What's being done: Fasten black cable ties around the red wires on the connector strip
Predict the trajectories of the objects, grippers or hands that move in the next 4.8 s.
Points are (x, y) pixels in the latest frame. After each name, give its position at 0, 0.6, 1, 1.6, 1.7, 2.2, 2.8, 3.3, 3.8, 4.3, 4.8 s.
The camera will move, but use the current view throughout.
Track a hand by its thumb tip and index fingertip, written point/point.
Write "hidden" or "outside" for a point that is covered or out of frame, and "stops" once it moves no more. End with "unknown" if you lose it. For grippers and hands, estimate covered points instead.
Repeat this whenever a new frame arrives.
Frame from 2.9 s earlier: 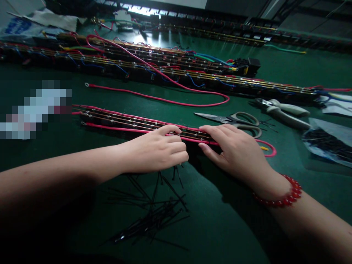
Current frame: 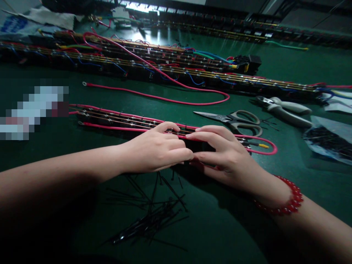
black cable tie: (191, 161) (191, 158) (190, 158) (190, 158) (190, 158) (189, 159) (191, 159) (193, 158) (193, 159) (194, 158) (193, 153)
left hand: (185, 159)/(184, 160) (180, 157)/(183, 159) (179, 156)/(179, 159) (178, 155)/(179, 160) (178, 155)/(180, 159) (177, 155)/(182, 161) (179, 156)/(188, 160) (181, 160)/(186, 160) (183, 161)/(178, 161) stops
right hand: (195, 159)/(192, 160) (196, 157)/(191, 157) (194, 157)/(190, 157) (194, 157)/(190, 157) (194, 157)/(190, 157) (193, 158)/(190, 157) (194, 157)/(192, 157) (197, 155)/(195, 157) (200, 155)/(198, 160) (201, 156)/(198, 161) (198, 150)/(200, 152)

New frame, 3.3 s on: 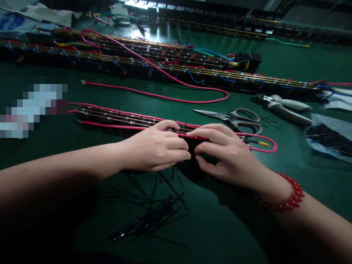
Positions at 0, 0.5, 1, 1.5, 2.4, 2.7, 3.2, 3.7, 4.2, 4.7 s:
short black connector strip with red wires: (171, 131) (170, 130) (170, 130) (170, 131) (171, 131) (171, 135) (172, 138) stops
black cable tie: (193, 156) (193, 157) (194, 156) (193, 151) (204, 143) (207, 138) (206, 133) (204, 134) (206, 131) (206, 134)
left hand: (181, 158)/(186, 158) (183, 159)/(178, 159) (182, 158)/(176, 159) (181, 158)/(177, 159) (176, 133)/(183, 125) (177, 137)/(185, 130) (179, 143)/(185, 134) (181, 146)/(184, 134) (180, 146)/(186, 137) (180, 146)/(195, 138)
right hand: (197, 153)/(195, 155) (200, 153)/(198, 157) (201, 154)/(198, 159) (198, 148)/(200, 150) (208, 139)/(214, 136) (213, 133)/(220, 130) (211, 128)/(218, 125) (209, 130)/(210, 125) (213, 128)/(206, 126) (209, 130)/(213, 121)

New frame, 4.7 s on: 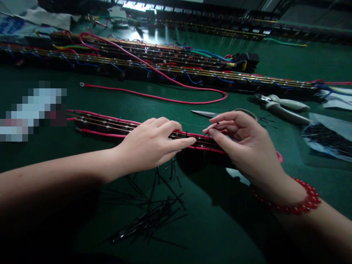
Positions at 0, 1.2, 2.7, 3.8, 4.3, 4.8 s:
left hand: (178, 146)/(192, 139) (178, 147)/(187, 135) stops
right hand: (206, 130)/(210, 122) (201, 137)/(202, 137) (204, 137)/(200, 139) (204, 138)/(201, 140) (203, 138)/(198, 141) (203, 139)/(198, 141)

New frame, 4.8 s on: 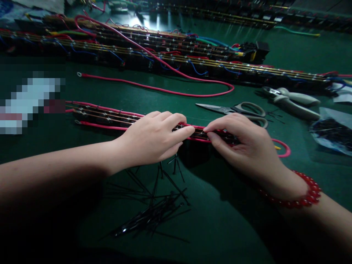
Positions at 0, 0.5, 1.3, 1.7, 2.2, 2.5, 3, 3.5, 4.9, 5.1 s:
black cable tie: (203, 132) (203, 131) (203, 133) (200, 133) (199, 135) (198, 136) (192, 131) (191, 133) stops
left hand: (180, 139)/(191, 128) (180, 137)/(190, 128) (183, 138)/(186, 137) (185, 136)/(178, 133) (186, 138)/(185, 137) (189, 142)/(184, 139) (191, 146)/(186, 145) (189, 142)/(189, 146) (189, 134)/(182, 140) (190, 136)/(182, 142)
right hand: (209, 133)/(204, 136) (210, 132)/(205, 134) (210, 132)/(208, 134) (209, 134)/(206, 133) (208, 137)/(204, 134) (206, 139)/(201, 138) (200, 130)/(196, 133) (198, 133)/(194, 134) (196, 133)/(196, 130) (195, 135)/(201, 132)

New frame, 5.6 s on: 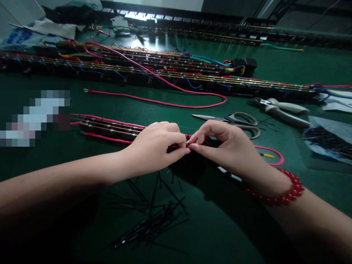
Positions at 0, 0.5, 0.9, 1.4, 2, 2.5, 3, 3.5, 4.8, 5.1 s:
left hand: (187, 148)/(178, 153) (189, 146)/(178, 151) (191, 146)/(178, 149) (192, 145)/(182, 145) stops
right hand: (190, 145)/(198, 146) (190, 146)/(199, 148) (188, 143)/(193, 138) (191, 143)/(204, 141) (192, 144)/(207, 145) (192, 144)/(206, 146) (192, 145)/(203, 148) (190, 145)/(199, 148) (193, 144)/(198, 150) (193, 145)/(192, 146)

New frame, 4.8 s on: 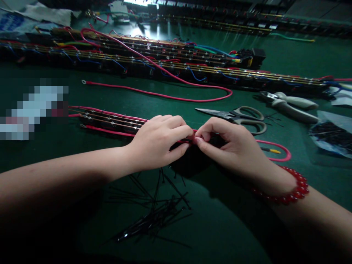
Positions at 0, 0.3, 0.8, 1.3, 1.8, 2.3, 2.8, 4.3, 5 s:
black cable tie: (193, 140) (192, 140) (190, 144) (191, 148) (192, 150) (194, 149) (194, 149) (190, 147) (188, 148)
left hand: (187, 140)/(187, 139) (187, 140)/(187, 141) (186, 142)/(185, 147) (188, 145)/(185, 151) (189, 153)/(185, 159) (192, 157)/(189, 158) (190, 152)/(187, 157) (189, 159)/(189, 161) (185, 172)/(179, 168)
right hand: (198, 139)/(204, 144) (198, 140)/(197, 141) (194, 147)/(188, 141) (194, 144)/(189, 145) (196, 146)/(197, 146) (195, 147)/(195, 146) (195, 145)/(193, 145) stops

